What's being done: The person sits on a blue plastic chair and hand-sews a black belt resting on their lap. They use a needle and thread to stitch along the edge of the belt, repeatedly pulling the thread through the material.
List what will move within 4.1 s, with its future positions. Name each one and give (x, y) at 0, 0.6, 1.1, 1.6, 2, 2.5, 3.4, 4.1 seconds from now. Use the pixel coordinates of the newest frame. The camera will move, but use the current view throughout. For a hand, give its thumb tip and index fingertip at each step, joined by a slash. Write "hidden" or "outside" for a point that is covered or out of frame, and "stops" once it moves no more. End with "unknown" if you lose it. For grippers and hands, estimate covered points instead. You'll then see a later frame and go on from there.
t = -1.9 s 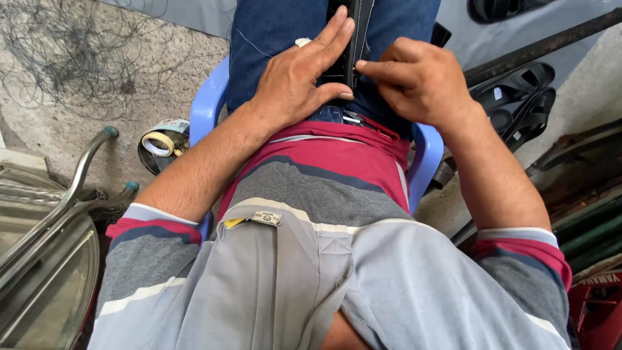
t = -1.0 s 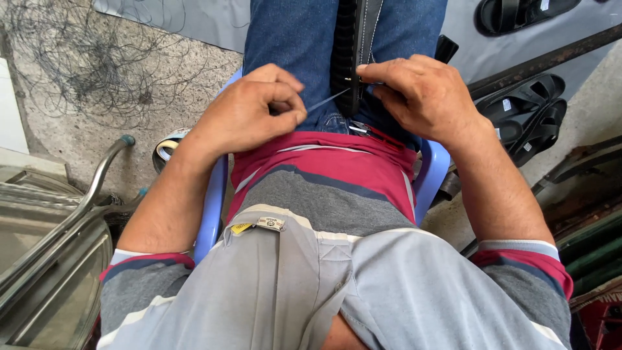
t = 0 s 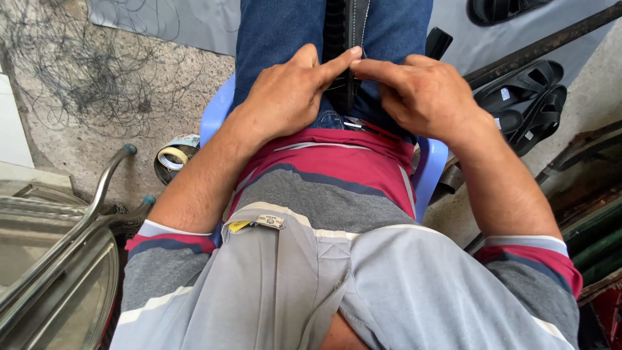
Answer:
black sandal with white stitching: (346, 45) (354, 26) (355, 41) (350, 47) stops
stitching awl: (383, 76) (428, 81) (414, 71) (581, 42) (393, 74) (385, 63) (397, 77) (391, 70)
thin white sewing thread: (340, 78) (386, 80) (371, 79) (383, 73) (359, 82) (367, 65) (336, 67) (336, 67)
left hand: (321, 82)/(357, 49) (372, 78)/(373, 72) (356, 90)/(357, 87) (344, 105)/(347, 100) (316, 96)/(324, 80) (348, 125)/(350, 54) (272, 37)/(260, 9) (349, 94)/(347, 25)
right hand: (390, 91)/(359, 65) (425, 86)/(409, 41) (383, 64)/(399, 74) outside (380, 69)/(377, 66) (368, 59)/(364, 52) (399, 78)/(375, 67) (393, 70)/(363, 62)

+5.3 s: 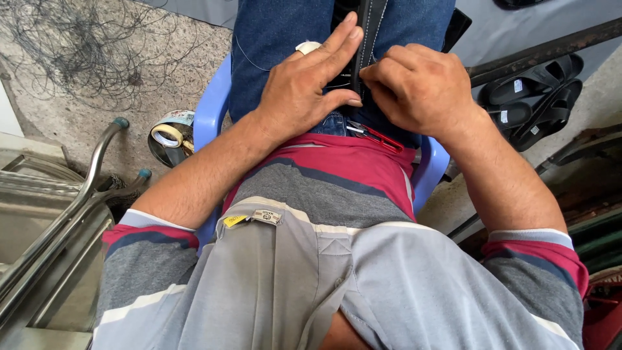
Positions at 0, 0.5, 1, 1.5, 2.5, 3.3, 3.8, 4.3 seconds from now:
stitching awl: (383, 80) (383, 81) (382, 83) (458, 61) (421, 91) (406, 75) (410, 68) (411, 68)
thin white sewing thread: (249, 58) (334, 100) (348, 85) (396, 72) (372, 96) (365, 88) (358, 79) (344, 82)
left hand: (357, 102)/(359, 33) (303, 122)/(311, 124) (342, 98)/(343, 65) (345, 89)/(372, 42) (353, 109)/(358, 105) (316, 101)/(328, 93) (357, 105)/(349, 37) (295, 57)/(314, 31)
right hand: (370, 77)/(372, 73) (381, 77)/(366, 65) (376, 84)/(368, 65) (471, 68)/(445, 29) (387, 103)/(389, 103) (377, 69)/(378, 63) (377, 61)/(378, 59) (375, 61)/(378, 55)

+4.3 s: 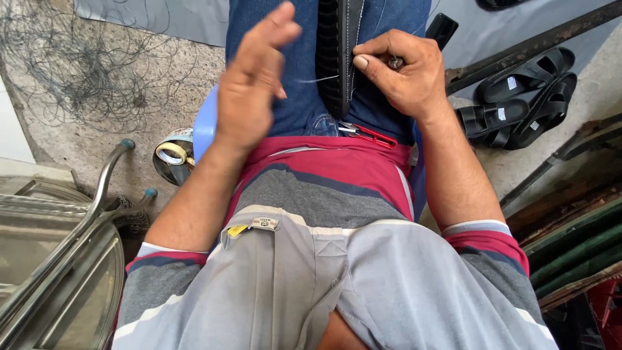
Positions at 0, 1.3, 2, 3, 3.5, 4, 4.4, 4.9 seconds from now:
black sandal with white stitching: (339, 51) (339, 51) (343, 43) (343, 47) (339, 50) (342, 49) (343, 49) (348, 40)
stitching awl: (393, 61) (496, 35) (387, 66) (372, 72) (367, 68) (368, 70) (384, 71) (427, 83)
thin white sewing thread: (328, 78) (327, 77) (327, 77) (327, 77) (317, 82) (324, 61) (336, 70) (381, 69)
left hand: (278, 53)/(294, 28) (225, 20)/outside (347, 92)/(337, 18) (348, 99)/(342, 21) (294, 94)/(296, 93) (320, 72)/(313, 47) (324, 72)/(360, 30) (365, 74)/(364, 67)
right hand: (358, 58)/(360, 52) (486, 50)/(484, 8) (387, 70)/(356, 61) (362, 66)/(350, 65) (364, 71)/(353, 55) (370, 69)/(349, 58) (397, 84)/(362, 56) (408, 92)/(402, 38)

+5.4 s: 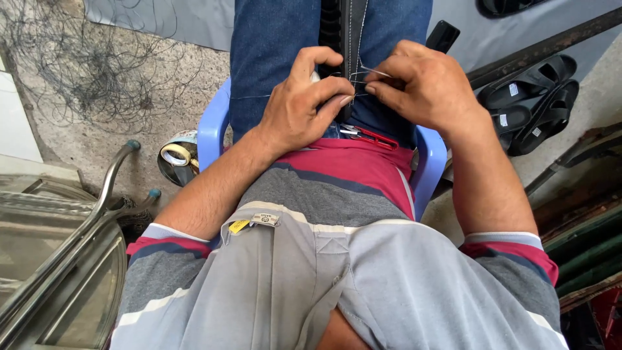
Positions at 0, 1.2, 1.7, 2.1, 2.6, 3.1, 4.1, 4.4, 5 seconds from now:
stitching awl: (395, 80) (385, 58) (382, 62) (420, 64) (388, 66) (386, 69) (363, 67) (365, 67) (368, 71)
thin white sewing thread: (360, 78) (353, 61) (338, 75) (327, 75) (327, 75) (327, 75) (327, 75) (312, 93) (322, 73)
left hand: (348, 97)/(349, 94) (341, 110)/(336, 57) (323, 94)/(335, 53) (231, 37)/(210, 3) (345, 94)/(340, 24) (344, 95)/(341, 26) (324, 83)/(320, 36) (293, 120)/(297, 118) (309, 80)/(334, 27)
right hand: (373, 87)/(372, 79) (366, 53)/(366, 49) (360, 55)/(362, 51) (422, 72)/(399, 52) (389, 67)/(360, 59) (387, 69)/(358, 59) (363, 71)/(344, 54) (366, 72)/(346, 43) (368, 79)/(344, 43)

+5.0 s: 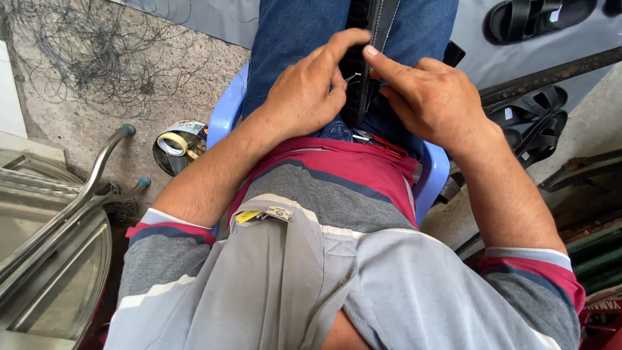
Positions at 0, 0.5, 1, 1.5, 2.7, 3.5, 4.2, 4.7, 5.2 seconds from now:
black sandal with white stitching: (367, 52) (364, 54) (376, 51) (374, 50) (368, 56) (376, 57) (367, 49) (362, 80) (385, 110)
stitching awl: (391, 82) (449, 63) (443, 87) (426, 87) (608, 68) (418, 73) (427, 70) (372, 126) (388, 161)
thin white sewing thread: (352, 78) (397, 72) (399, 81) (394, 83) (399, 77) (383, 73) (369, 76) (335, 130) (335, 130)
left hand: (333, 84)/(365, 36) (348, 78)/(377, 51) (387, 81)/(385, 76) (384, 88)/(388, 77) (344, 85)/(355, 67) (364, 84)/(367, 51) (334, 90)/(343, 48) (326, 98)/(330, 51) (368, 144)/(376, 89)
right hand: (388, 89)/(371, 53) (456, 74)/(434, 32) (436, 92)/(435, 49) (397, 88)/(397, 94) outside/(571, 71) (389, 65)/(387, 59) (397, 68)/(396, 56) (356, 138)/(366, 99) (371, 160)/(383, 133)

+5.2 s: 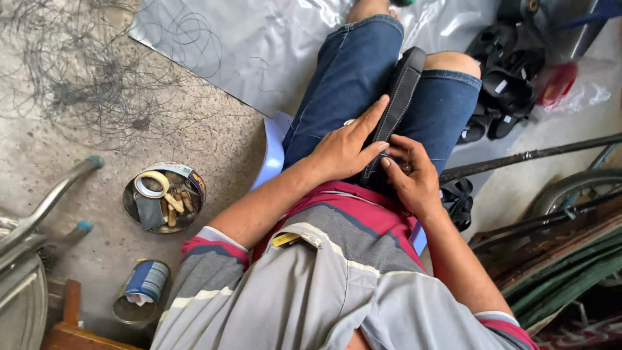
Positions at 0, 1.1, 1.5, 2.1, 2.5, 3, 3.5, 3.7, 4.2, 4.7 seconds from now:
black sandal with white stitching: (394, 115) (364, 106) (365, 111) (367, 113) (369, 114) (371, 113) (374, 110) (374, 109) (368, 106) (366, 110)
stitching awl: (400, 163) (426, 164) (396, 144) (394, 136) (397, 136) (393, 137) (392, 133) (391, 131) (385, 132) (385, 132)
left hand: (382, 148)/(385, 100) (354, 158)/(355, 94) (355, 151)/(358, 93) (360, 151)/(360, 92) (362, 150)/(363, 92) (366, 149)/(370, 92) (374, 149)/(377, 88) (364, 148)/(365, 92) (339, 147)/(345, 145) (343, 139)/(359, 103)
right hand: (385, 162)/(393, 140) (406, 170)/(400, 155) (399, 146)/(375, 129) (395, 137)/(371, 126) (397, 137)/(373, 126) (391, 135)/(374, 125) (385, 125)/(381, 126) (387, 130)/(380, 125) (383, 133)/(367, 124) (388, 134)/(367, 119)

